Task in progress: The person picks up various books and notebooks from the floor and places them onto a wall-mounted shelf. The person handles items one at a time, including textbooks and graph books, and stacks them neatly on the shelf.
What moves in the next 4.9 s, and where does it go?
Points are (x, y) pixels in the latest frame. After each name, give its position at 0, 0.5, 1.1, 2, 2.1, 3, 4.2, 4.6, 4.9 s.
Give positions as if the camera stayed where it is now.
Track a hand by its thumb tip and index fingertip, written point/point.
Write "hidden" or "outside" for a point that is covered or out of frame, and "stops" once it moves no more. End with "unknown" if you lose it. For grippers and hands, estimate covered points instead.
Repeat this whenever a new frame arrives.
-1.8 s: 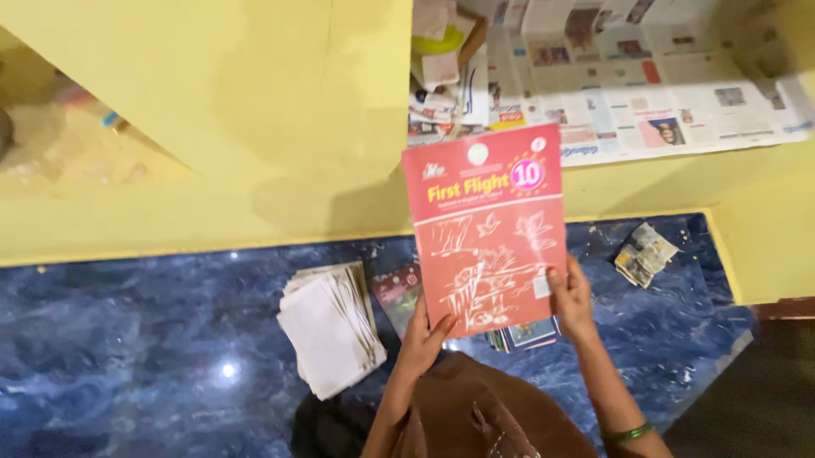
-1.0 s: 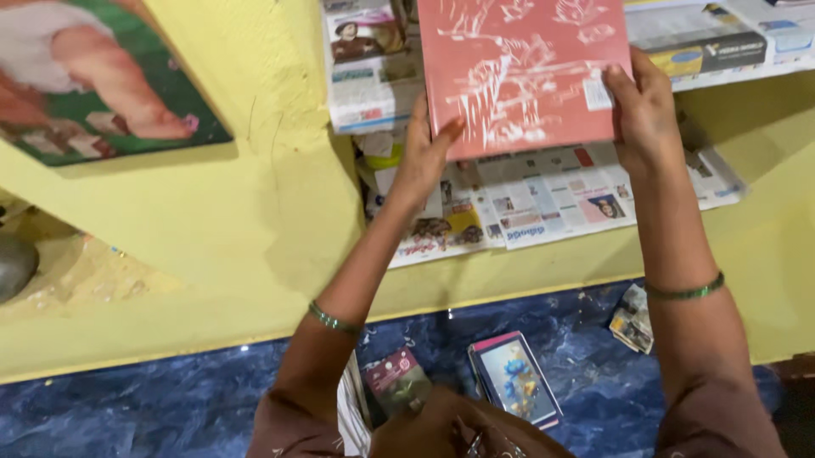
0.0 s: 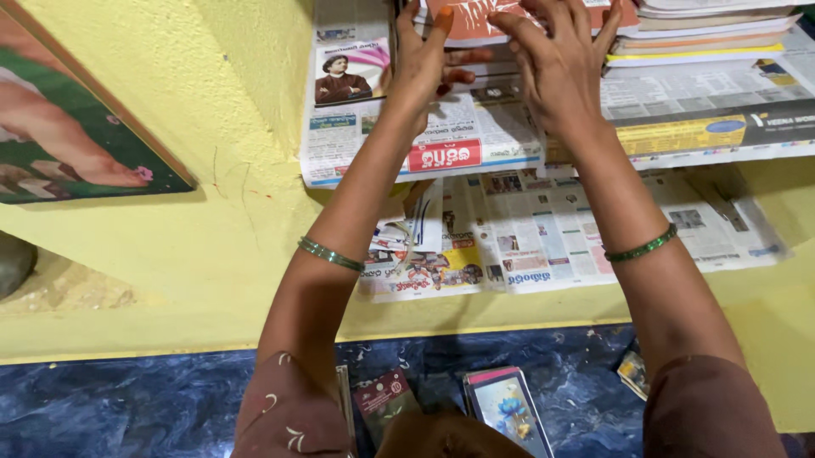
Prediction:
red First Flight textbook: (516, 13) outside hidden hidden hidden hidden hidden hidden hidden
maroon Economics textbook: (386, 405) (386, 405) (386, 405) (386, 405) (386, 405) (435, 416) (431, 445) outside (480, 425)
left hand: (447, 11)/(416, 7) (438, 47)/(409, 29) (371, 261)/(354, 223) outside outside (423, 441)/(407, 436) outside outside outside
right hand: (521, 42)/(498, 24) (501, 13)/outside (463, 270)/(457, 251) outside outside (460, 419)/(464, 400) outside/(477, 455) outside outside

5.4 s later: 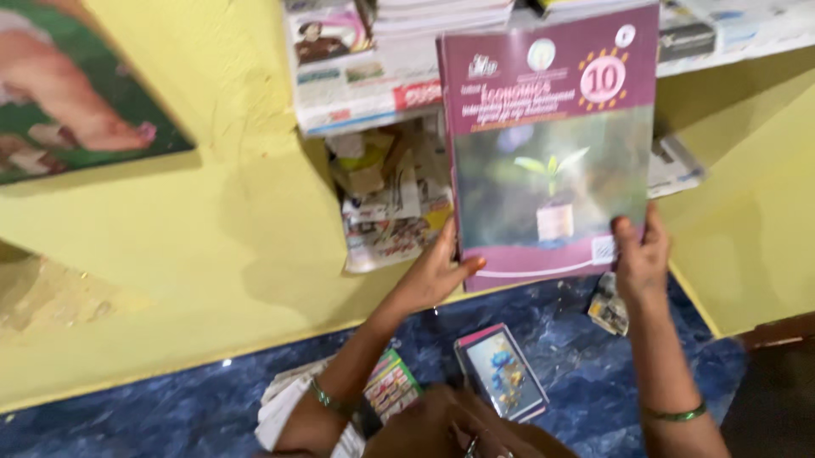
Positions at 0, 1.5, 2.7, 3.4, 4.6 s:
maroon Economics textbook: (550, 150) outside hidden hidden hidden
left hand: (483, 261)/(469, 202) outside (436, 156)/(419, 129) (342, 401)/(346, 374) (448, 416)/(430, 412)
right hand: (618, 218)/(621, 199) outside (546, 105)/(518, 102) (452, 307)/(443, 296) (448, 403)/(443, 394)

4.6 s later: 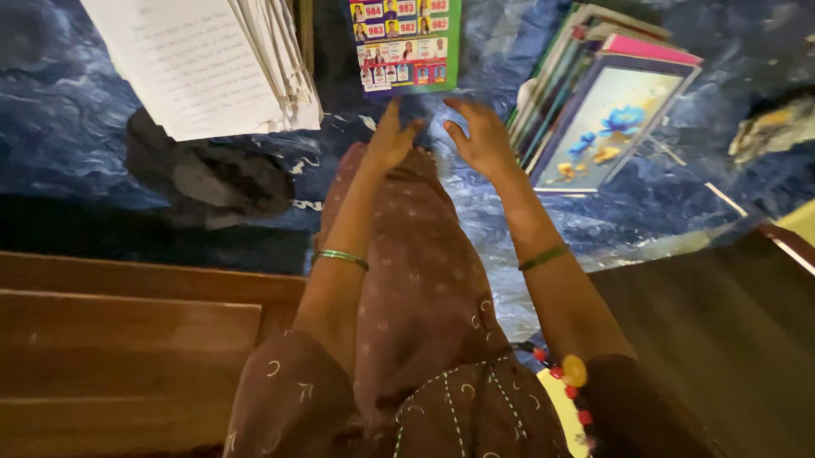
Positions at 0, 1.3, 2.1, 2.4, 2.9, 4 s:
green and purple graph book with printed photos: (405, 31) (412, 61) (475, 236) hidden hidden hidden
left hand: (421, 123)/(396, 95) (395, 90)/(364, 67) (396, 248)/(370, 200) (409, 387)/(381, 288) outside unknown
right hand: (446, 124)/(449, 100) (447, 95)/(465, 59) (510, 206)/(511, 186) (566, 332)/(565, 296) outside/(811, 416) unknown

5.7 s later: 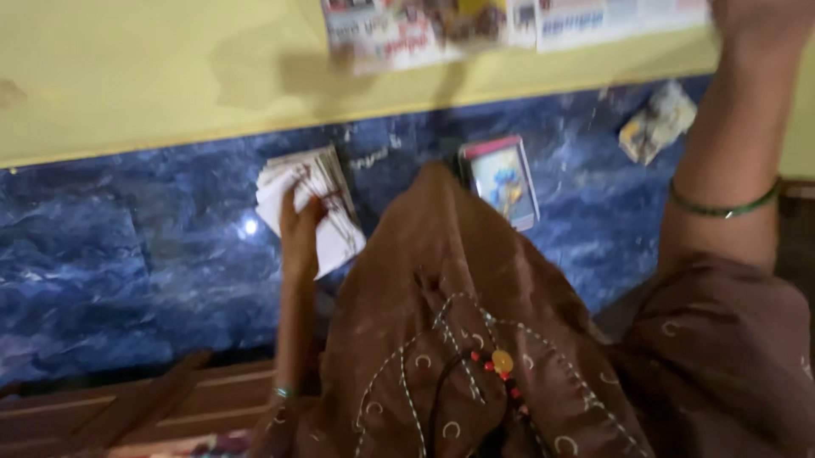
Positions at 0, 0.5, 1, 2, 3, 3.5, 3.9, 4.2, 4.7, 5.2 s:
notebook with blue flower cover: (502, 184) (502, 184) (502, 184) (502, 184) (508, 165) (509, 167) (517, 164) (517, 164) (549, 180) (561, 204)
left hand: (319, 199)/(308, 173) (370, 243)/(366, 225) (422, 284)/(420, 267) (516, 277)/(512, 258) (497, 195)/(480, 183) (500, 191)/(485, 188) (496, 185)/(489, 183) (491, 183)/(480, 181) (495, 218)/(488, 211) (542, 233)/(536, 216)

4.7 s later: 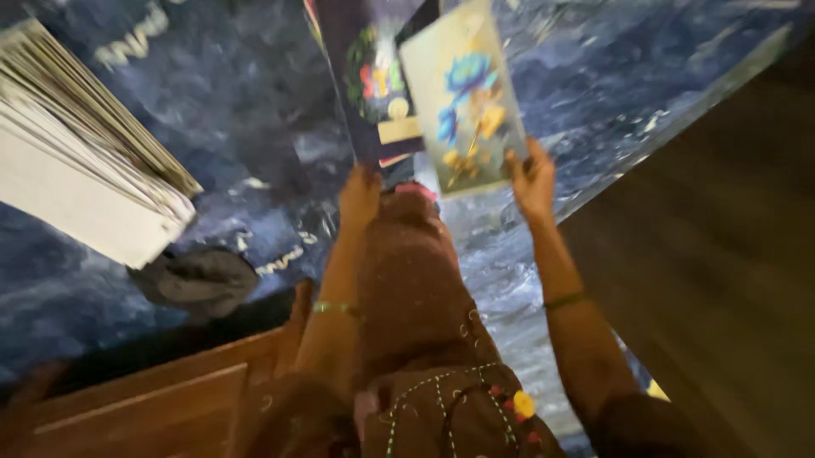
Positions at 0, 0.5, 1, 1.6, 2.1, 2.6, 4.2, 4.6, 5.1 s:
notebook with blue flower cover: (463, 102) (449, 246) hidden hidden hidden hidden hidden hidden hidden
left hand: (380, 180)/(369, 168) (396, 302)/(386, 246) outside unknown
right hand: (507, 155)/(511, 141) (516, 290)/(524, 250) outside unknown

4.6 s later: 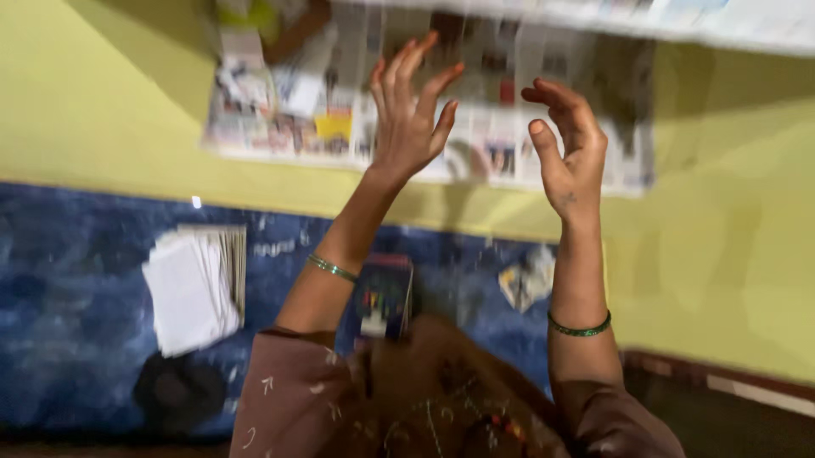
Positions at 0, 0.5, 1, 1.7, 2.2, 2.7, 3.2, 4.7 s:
dark blue STEM notebook: (381, 302) (381, 302) (381, 302) (406, 298) (404, 301) (406, 304) (430, 292) outside
left hand: (453, 100)/(454, 69) (385, 332)/(386, 317) (387, 341)/(383, 326) (390, 326)/(381, 323) (390, 331)/(382, 321) (389, 341)/(376, 322) (397, 365)/(376, 304) outside
right hand: (526, 118)/(535, 83) (432, 315)/(430, 291) (418, 344)/(419, 336) (430, 337)/(434, 324) (437, 333)/(438, 329) (456, 343)/(459, 332) (511, 317)/(517, 298) outside

